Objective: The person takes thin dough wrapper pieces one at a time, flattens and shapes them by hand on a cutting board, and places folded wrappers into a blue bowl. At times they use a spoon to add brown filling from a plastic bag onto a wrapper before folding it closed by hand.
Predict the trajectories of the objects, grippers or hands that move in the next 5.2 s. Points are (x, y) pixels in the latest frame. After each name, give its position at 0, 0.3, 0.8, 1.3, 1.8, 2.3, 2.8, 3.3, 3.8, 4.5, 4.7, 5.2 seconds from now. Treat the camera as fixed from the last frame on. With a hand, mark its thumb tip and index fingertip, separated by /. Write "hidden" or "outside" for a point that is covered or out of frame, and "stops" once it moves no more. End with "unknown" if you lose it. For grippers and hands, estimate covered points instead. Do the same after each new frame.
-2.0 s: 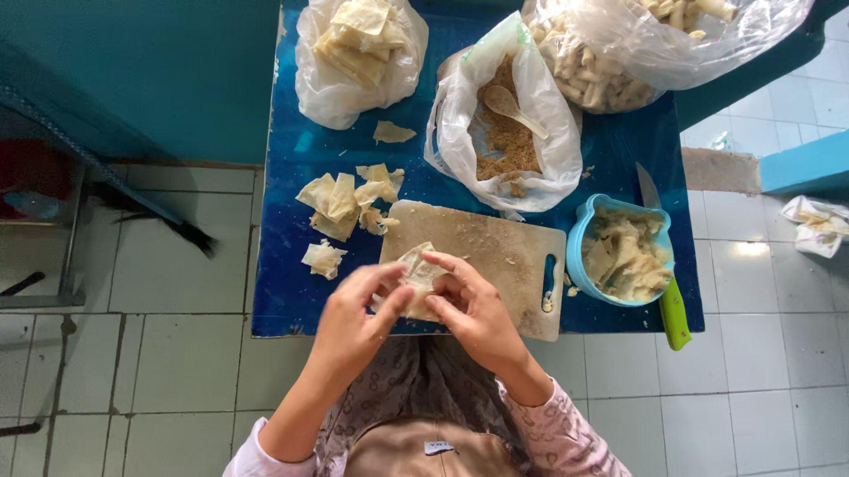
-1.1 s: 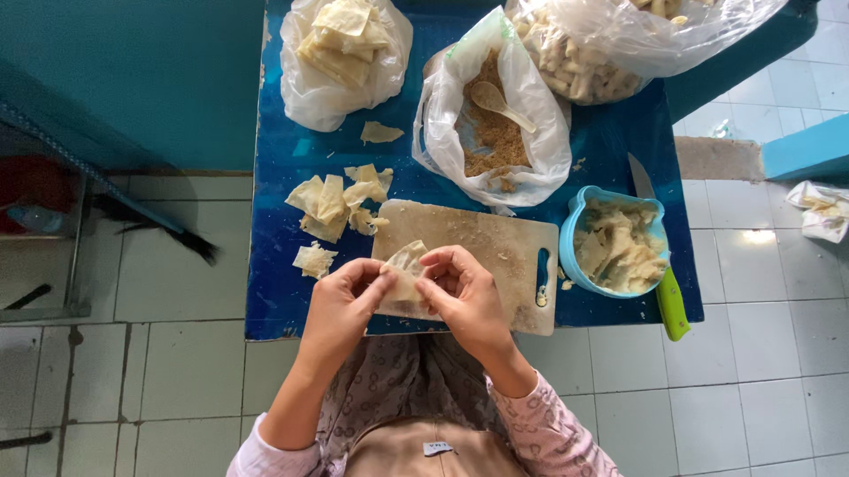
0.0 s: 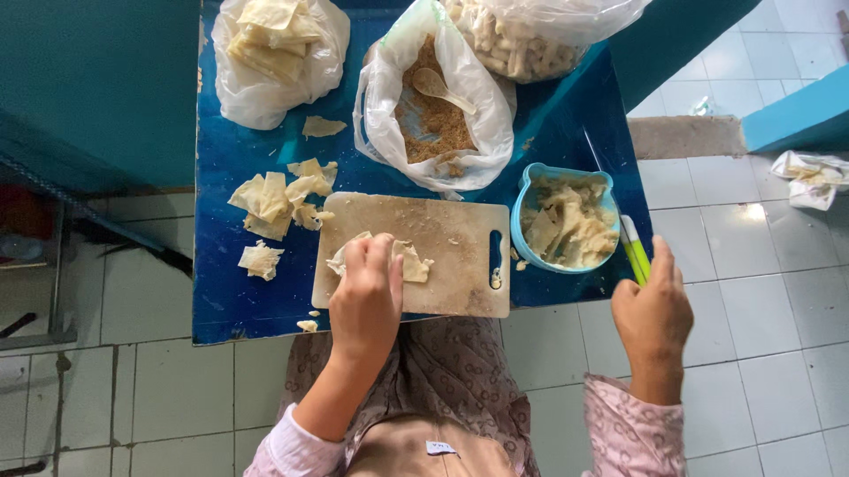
green-handled knife: (621, 216) (628, 276) (444, 336) (443, 326) (608, 244) (607, 201) (609, 219) stops
thin dough wrapper: (348, 256) (348, 256) (348, 256) (348, 256) (348, 256) (348, 256) (346, 245) (343, 233) (361, 256) (367, 251) (376, 243) (429, 260)
small dough wrapper piece: (411, 264) (409, 258) (407, 263) (402, 259) (409, 263) (392, 248) (402, 254) (374, 241) (367, 284) hidden hidden hidden
left hand: (398, 261)/(389, 241) (400, 286)/(406, 266) (414, 281)/(411, 268) (410, 279)/(407, 263) (396, 276)/(401, 250) (396, 265)/(389, 261) (386, 245)/(383, 237) (368, 251)/(364, 227) (344, 276)/(335, 255) (348, 256)/(341, 250) (365, 244)/(355, 234) (407, 260)/(406, 249)
right hand: (633, 283)/(659, 240) (609, 361)/(641, 319) (454, 403)/(455, 345) (464, 392)/(450, 338) (594, 323)/(623, 278) (603, 256)/(619, 226) (431, 263)/(435, 253) (363, 178)/(353, 170) (385, 277)/(383, 266) (375, 261)/(381, 254) (382, 254)/(389, 233) (473, 267)/(468, 253)

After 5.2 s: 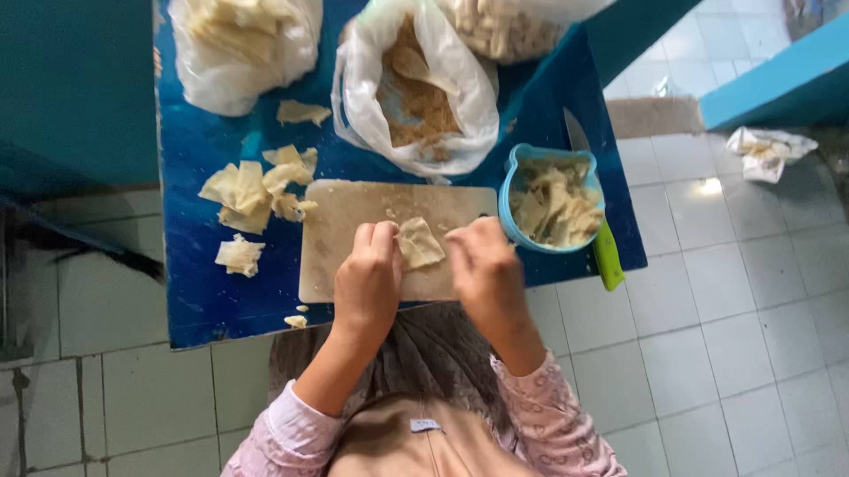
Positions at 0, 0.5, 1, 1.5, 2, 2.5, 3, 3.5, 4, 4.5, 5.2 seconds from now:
left hand: (395, 245)/(394, 234) (390, 253)/(391, 235) (410, 241)/(390, 228) (402, 242)/(388, 237) (399, 243)/(382, 229) (403, 241)/(380, 240) (402, 249)/(379, 253) stops
right hand: (462, 248)/(457, 235) (528, 223)/(524, 199) (539, 251)/(541, 238) (562, 264)/(555, 243) (464, 255)/(419, 224) (463, 234)/(418, 206) (573, 268)/(555, 250) (572, 260)/(543, 242) (466, 257)/(426, 227) (461, 112)/(458, 99) (429, 75)/(432, 80)

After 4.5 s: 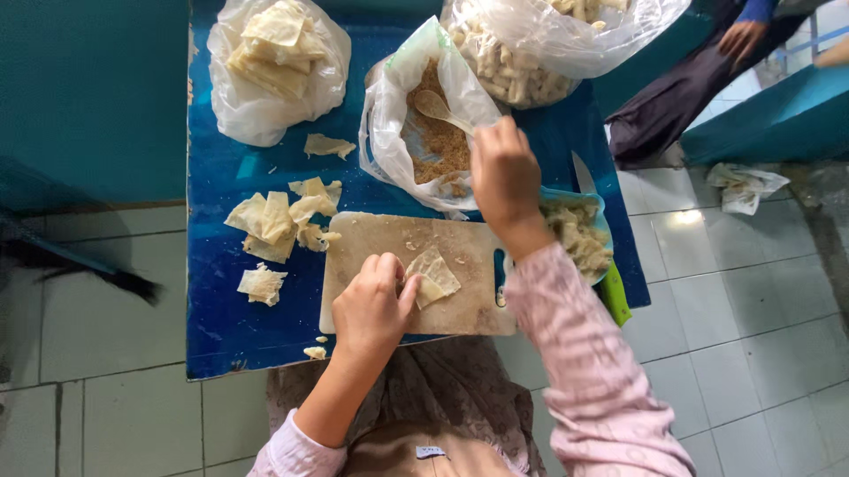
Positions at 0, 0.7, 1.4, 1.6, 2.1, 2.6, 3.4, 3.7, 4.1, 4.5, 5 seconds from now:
white plastic spoon: (443, 113) (435, 113) (468, 263) (455, 291) (441, 297) (424, 132) stops
left hand: (418, 276)/(397, 280) (412, 277)/(397, 282) (405, 276)/(398, 276) (404, 276)/(399, 274) (409, 273)/(403, 272) (417, 280)/(412, 278) (415, 283)/(416, 272) (407, 306)/(415, 287) (411, 294)/(413, 285) (397, 303)/(410, 285) (414, 279)/(408, 275)
right hand: (475, 153)/(473, 141) (445, 117)/(447, 121) (508, 279)/(504, 276) (491, 314)/(488, 309) (472, 358)/(463, 331) (452, 254)/(456, 241) (435, 291)/(433, 280) (438, 302)/(434, 285) (429, 301)/(434, 290) (431, 295)/(430, 286) (431, 285)/(435, 277)

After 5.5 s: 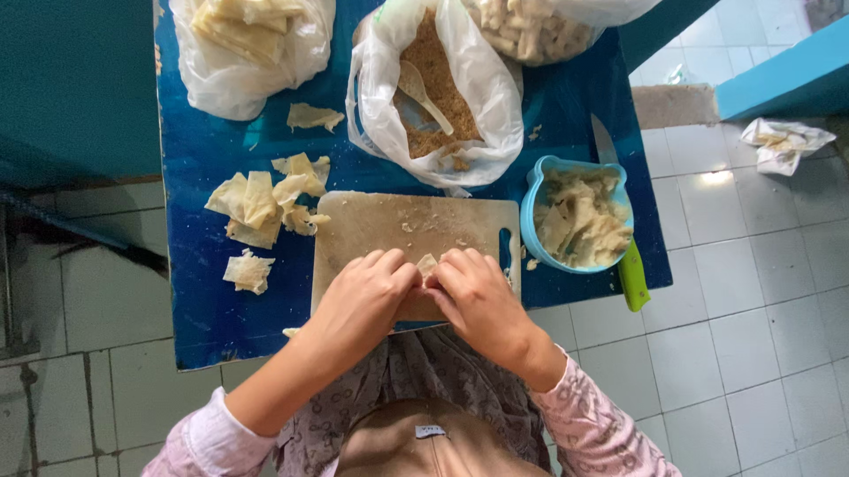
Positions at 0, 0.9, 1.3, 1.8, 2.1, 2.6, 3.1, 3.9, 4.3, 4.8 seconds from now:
thin dough wrapper: (426, 269) (424, 251) (399, 287) outside hidden hidden hidden hidden hidden hidden
thin dough wrapper: (259, 197) (259, 197) (259, 197) (259, 197) (239, 190) (281, 185) (369, 186) (396, 257) (395, 264) (416, 247)
left hand: (405, 291)/(410, 279) (311, 264)/(297, 197) (239, 261)/(174, 220) (239, 241)/(200, 209) (240, 242)/(219, 220) (287, 211)/(261, 166) (303, 216)/(312, 197) (371, 248)/(374, 232) (377, 267)/(398, 247) (398, 264)/(399, 244)
right hand: (433, 288)/(436, 278) (438, 267)/(433, 244) (405, 284)/(417, 278) outside (289, 191)/(252, 182) (312, 164)/(301, 157) (381, 185)/(367, 153) (421, 265)/(424, 254) (401, 308)/(392, 282) (439, 249)/(436, 243)

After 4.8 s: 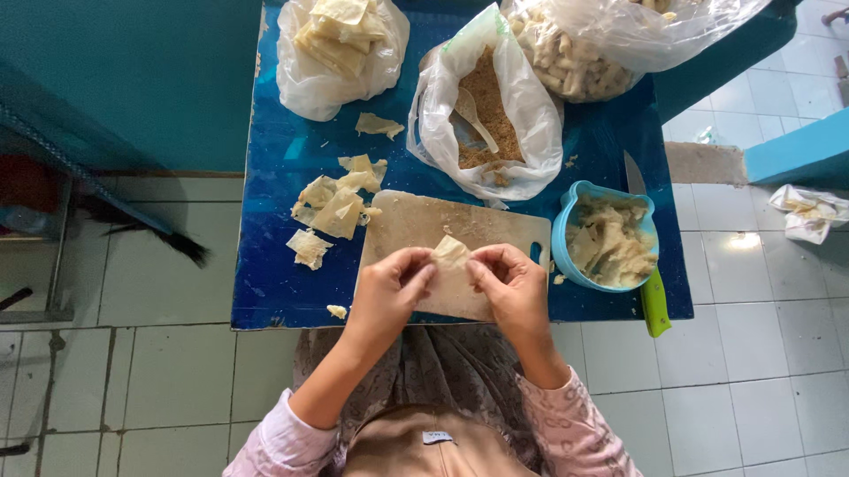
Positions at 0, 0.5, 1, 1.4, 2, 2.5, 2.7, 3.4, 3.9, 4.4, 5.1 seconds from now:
torn dough scrap: (379, 126) (379, 126) (379, 126) (379, 126) (392, 182) (446, 280) (445, 279) hidden hidden hidden hidden
small dough scrap: hidden hidden (413, 167) (374, 219) hidden hidden hidden hidden hidden hidden hidden
left hand: (431, 272)/(433, 255) (399, 192)/(399, 185) (400, 158)/(397, 157) (368, 215)/(366, 213) (394, 210)/(394, 184) (440, 285)/(440, 281) (439, 279)/(436, 271) (428, 276)/(431, 254) (429, 271)/(430, 256) (424, 265)/(423, 241) (410, 262)/(408, 235)
right hand: (470, 263)/(468, 257) (474, 256)/(479, 252) (478, 248)/(479, 231) (408, 194)/(396, 182) (410, 181)/(407, 182) (453, 285)/(447, 283) (452, 276)/(452, 270) (591, 296)/(583, 275) (583, 270)/(587, 258) (584, 268)/(589, 257) (630, 207)/(638, 202)

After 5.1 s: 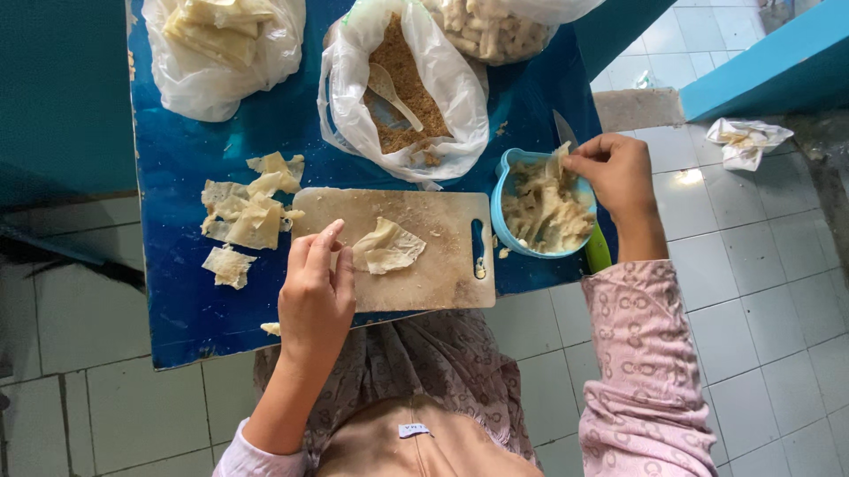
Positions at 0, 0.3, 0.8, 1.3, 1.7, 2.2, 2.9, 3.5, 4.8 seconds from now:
white plastic spoon: (393, 97) (393, 97) (393, 97) (393, 97) (393, 97) (393, 97) (395, 90) (394, 105) (387, 252)
thin dough wrapper: (389, 246) (389, 246) (389, 246) (391, 244) (377, 252) (371, 249) (375, 256) (375, 256) (366, 250)
left hand: (347, 253)/(339, 225) (342, 251)/(336, 224) (344, 247)/(333, 231) (370, 251)/(354, 250) (352, 254)/(346, 242) (356, 256)/(335, 253) (357, 261)/(343, 257) (346, 274)/(338, 268) (343, 258)/(336, 255)
right hand: (566, 161)/(573, 155) (576, 149)/(572, 146) (583, 176)/(581, 167) (561, 257)/(557, 247) (483, 260)/(452, 245) (431, 235)/(379, 213) (412, 117)/(425, 116) (406, 114)/(409, 112) (432, 283)/(420, 262)

